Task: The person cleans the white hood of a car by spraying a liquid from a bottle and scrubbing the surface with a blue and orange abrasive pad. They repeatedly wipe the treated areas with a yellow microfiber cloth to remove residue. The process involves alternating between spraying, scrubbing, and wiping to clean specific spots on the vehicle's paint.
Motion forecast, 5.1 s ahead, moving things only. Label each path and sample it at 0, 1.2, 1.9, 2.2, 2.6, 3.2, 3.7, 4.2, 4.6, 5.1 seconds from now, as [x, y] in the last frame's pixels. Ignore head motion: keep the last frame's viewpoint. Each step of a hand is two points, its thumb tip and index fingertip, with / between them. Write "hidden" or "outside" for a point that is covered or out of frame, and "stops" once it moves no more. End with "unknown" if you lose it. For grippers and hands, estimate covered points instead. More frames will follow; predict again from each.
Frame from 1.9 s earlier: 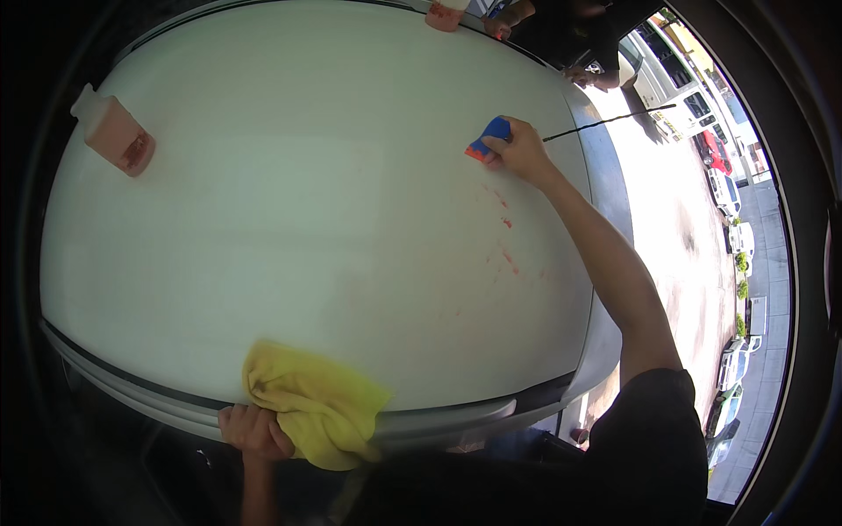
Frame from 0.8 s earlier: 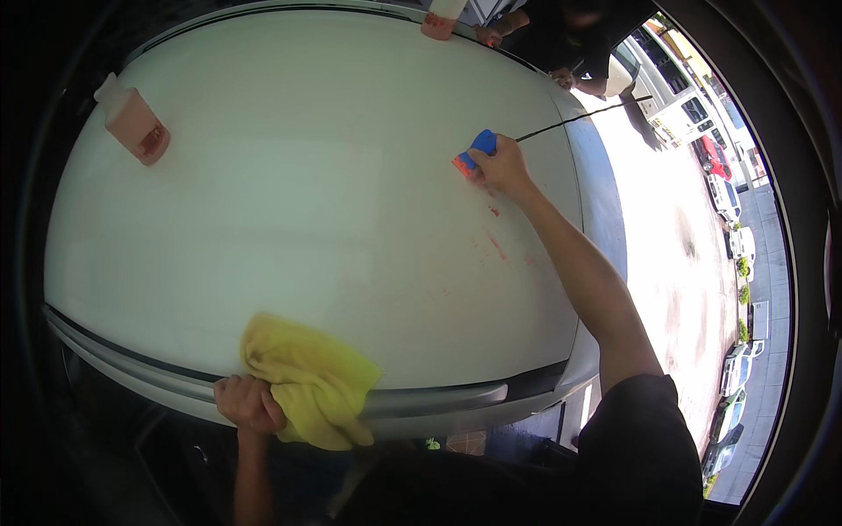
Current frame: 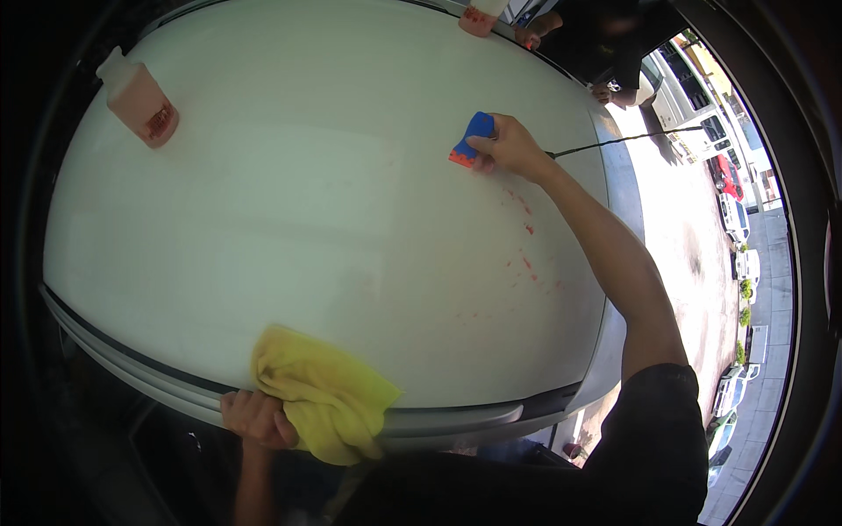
blue and orange scraper: [474, 138] [551, 151] [547, 156] [528, 224] [528, 356] [501, 381] [510, 363] [553, 237] [591, 235] [638, 290]
spray bottle of pink liquid: [138, 100] [138, 100] [138, 100] [138, 100] [138, 100] [153, 107] [275, 358] [419, 381] [429, 348] [420, 328]
left hand: [281, 407]/[276, 406] [283, 401]/[278, 400] [277, 385]/[275, 390] [326, 387]/[290, 386] [190, 257]/[169, 251] [160, 26]/[159, 44] [210, 238]/[240, 149] [497, 310]/[501, 300] [528, 268]/[522, 271] [522, 244]/[516, 240]
right hand: [476, 129]/[478, 128] [539, 153]/[543, 157] [528, 154]/[532, 159] [518, 220]/[512, 230] [520, 356]/[512, 361] [493, 378]/[493, 378] [504, 359]/[499, 360] [553, 241]/[545, 227] [593, 238]/[585, 223] [636, 288]/[631, 275]

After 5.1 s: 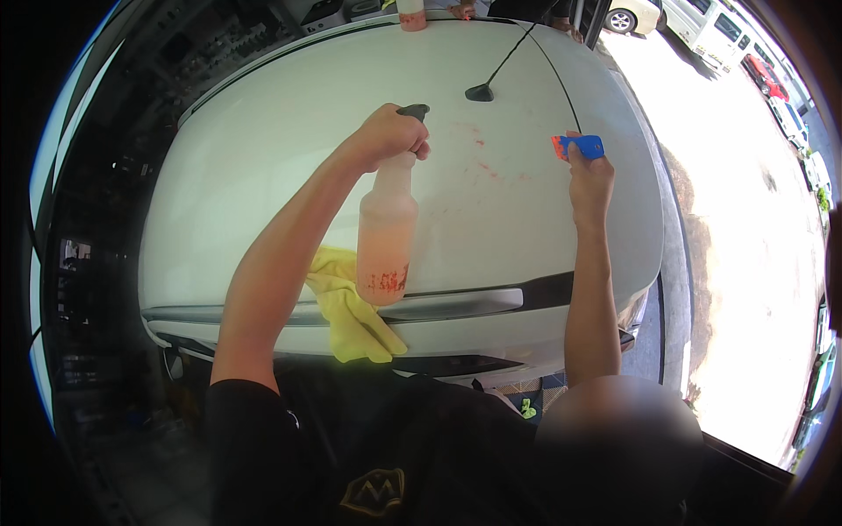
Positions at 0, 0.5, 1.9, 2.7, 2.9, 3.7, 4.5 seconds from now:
blue and orange scraper: [578, 147] [597, 188] [575, 195] [480, 177] [504, 186] [427, 99] [367, 124]
spray bottle of pink liquid: [388, 224] [316, 295] [217, 229] [261, 242] [278, 240] [221, 177] [216, 171]
left hand: [415, 139]/[413, 140] [361, 237]/[363, 238] [181, 163]/[196, 140] [307, 184]/[307, 185] [314, 158]/[314, 162] [183, 139]/[182, 140] [257, 199]/[250, 187]
right hand: [570, 145]/[566, 138] [591, 183]/[587, 175] [573, 192]/[569, 187] [474, 174]/[473, 177] [498, 183]/[497, 185] [423, 99]/[424, 100] [371, 115]/[369, 113]

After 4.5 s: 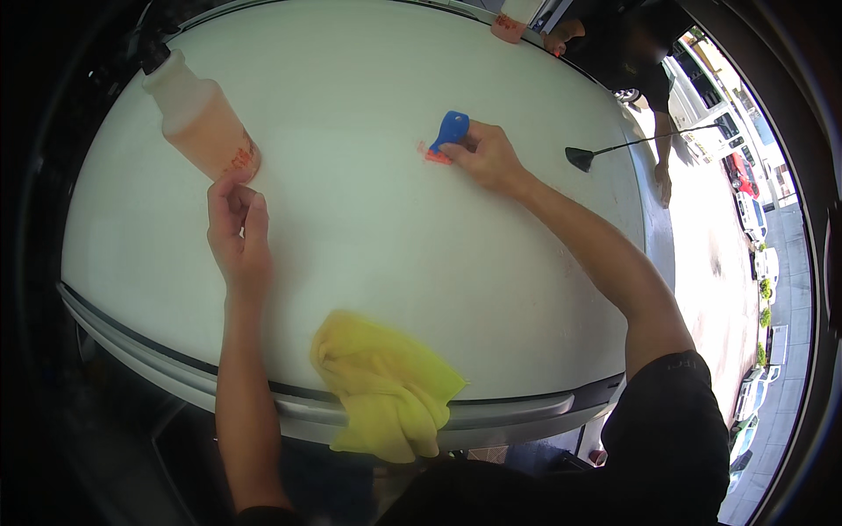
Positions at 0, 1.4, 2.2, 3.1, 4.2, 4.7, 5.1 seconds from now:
blue and orange scraper: [449, 135] [436, 147] [431, 88] [376, 163] [355, 81] [331, 208] [337, 198]
left hand: [257, 195]/[251, 170] [293, 198]/[295, 185] [306, 200]/[307, 186] [303, 204]/[299, 215] [290, 185]/[284, 205] [276, 192]/[270, 211] [283, 192]/[276, 207]
right hand: [461, 127]/[457, 122] [435, 154]/[433, 153] [419, 116]/[420, 111] [381, 156]/[381, 149] [362, 97]/[364, 96] [335, 193]/[333, 184] [348, 191]/[342, 186]

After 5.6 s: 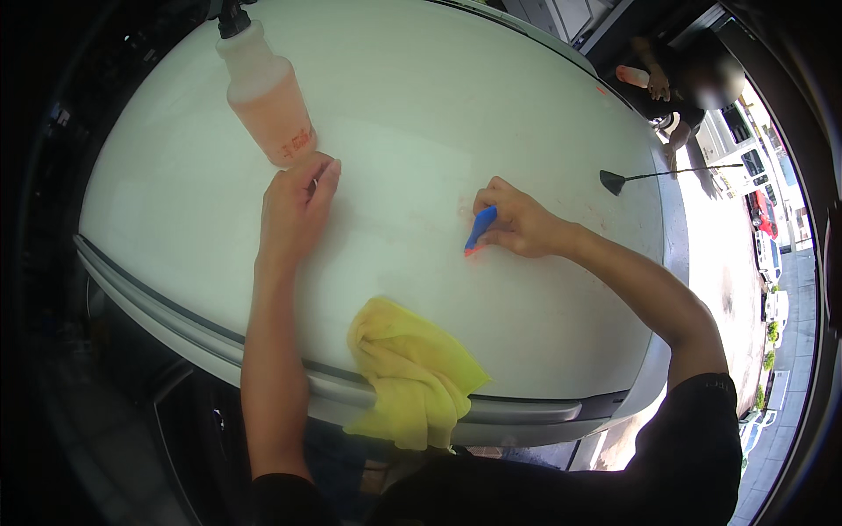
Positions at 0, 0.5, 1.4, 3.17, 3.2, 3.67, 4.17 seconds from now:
blue and orange scraper: [480, 229] [482, 196] [373, 191] [515, 329] [517, 328] [521, 336] [516, 350]
yellow microfiber cloth: [413, 373] [413, 373] [287, 348] [340, 446] [337, 453] [350, 487] [349, 479]
left hand: [334, 168]/[328, 178] [379, 202]/[363, 200] [264, 329]/[264, 313] [338, 444]/[330, 451] [336, 453]/[327, 457] [345, 491]/[338, 487] [265, 449]/[261, 439]
right hand: [468, 222]/[467, 217] [477, 219]/[478, 208] [383, 209]/[383, 203] [506, 337]/[506, 330] [508, 336]/[507, 329] [514, 341]/[514, 339] [512, 356]/[506, 347]

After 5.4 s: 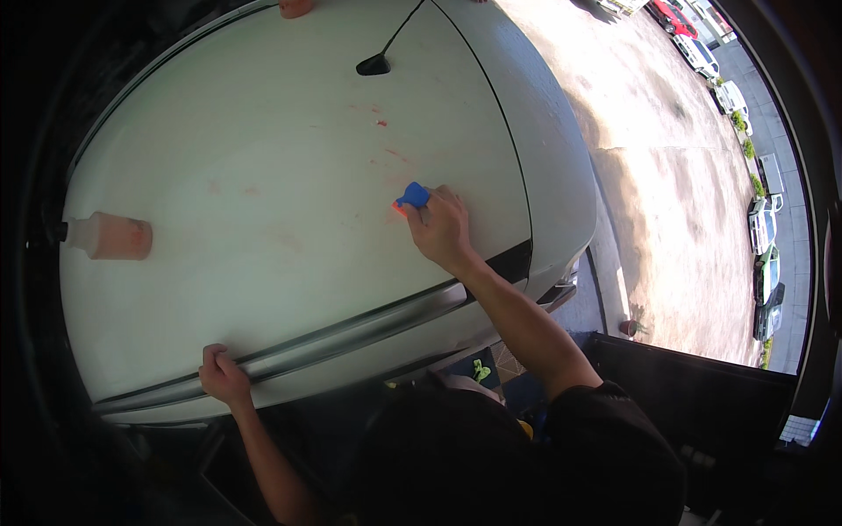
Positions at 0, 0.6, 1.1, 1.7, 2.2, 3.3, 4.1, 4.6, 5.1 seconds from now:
blue and orange scraper: [412, 199] [441, 144] [430, 226] [532, 209] [452, 252] [526, 243] [542, 228] [511, 103] [521, 160]
left hand: [218, 355]/[224, 349] [226, 351]/[230, 350] [227, 356]/[232, 355] [223, 354]/[229, 357] [224, 356]/[230, 358] [255, 346]/[261, 353] [310, 339]/[307, 335] [313, 329]/[309, 330] [304, 339]/[303, 341]
right hand: [427, 191]/[434, 190] [425, 162]/[433, 162] [439, 220]/[445, 217] [508, 216]/[514, 214] [494, 233]/[498, 235] [500, 251]/[503, 247] [540, 224]/[542, 221] [509, 118]/[508, 112] [511, 164]/[510, 156]

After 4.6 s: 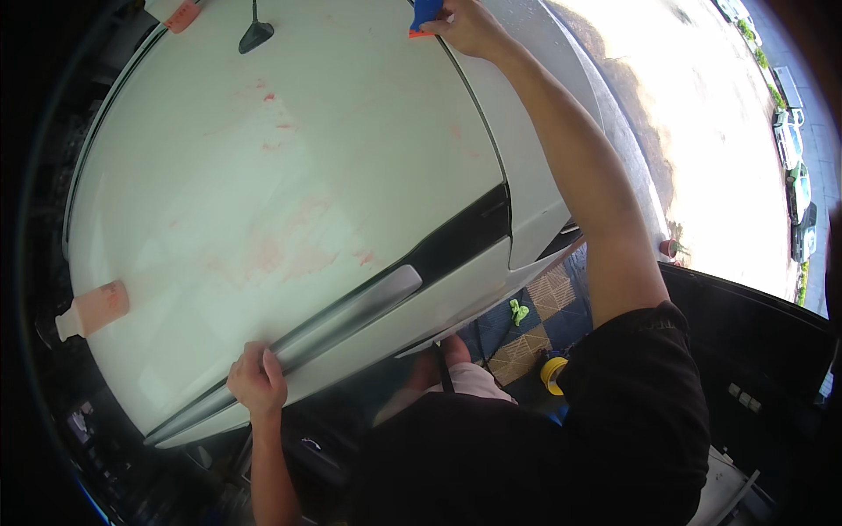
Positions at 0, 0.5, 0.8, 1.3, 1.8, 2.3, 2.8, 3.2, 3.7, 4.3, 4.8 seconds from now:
blue and orange scraper: [425, 14] [457, 78] [402, 4] [376, 3] [391, 34] [393, 52] [400, 106] [418, 74] [348, 90] [312, 149] outside
left hand: [268, 349]/[268, 349] [263, 361]/[264, 362] [261, 359]/[263, 359] [271, 366]/[268, 362] [272, 369]/[269, 362] [276, 367]/[270, 359] stops
right hand: [427, 32]/[427, 26] [443, 87]/[443, 78] [388, 18]/[391, 14] [381, 32]/[386, 26] [388, 50]/[394, 46] [383, 77]/[397, 79] [400, 91]/[412, 90] [407, 91]/[422, 100] [360, 52]/[373, 54] [315, 124]/[335, 124] [349, 27]/[366, 36]

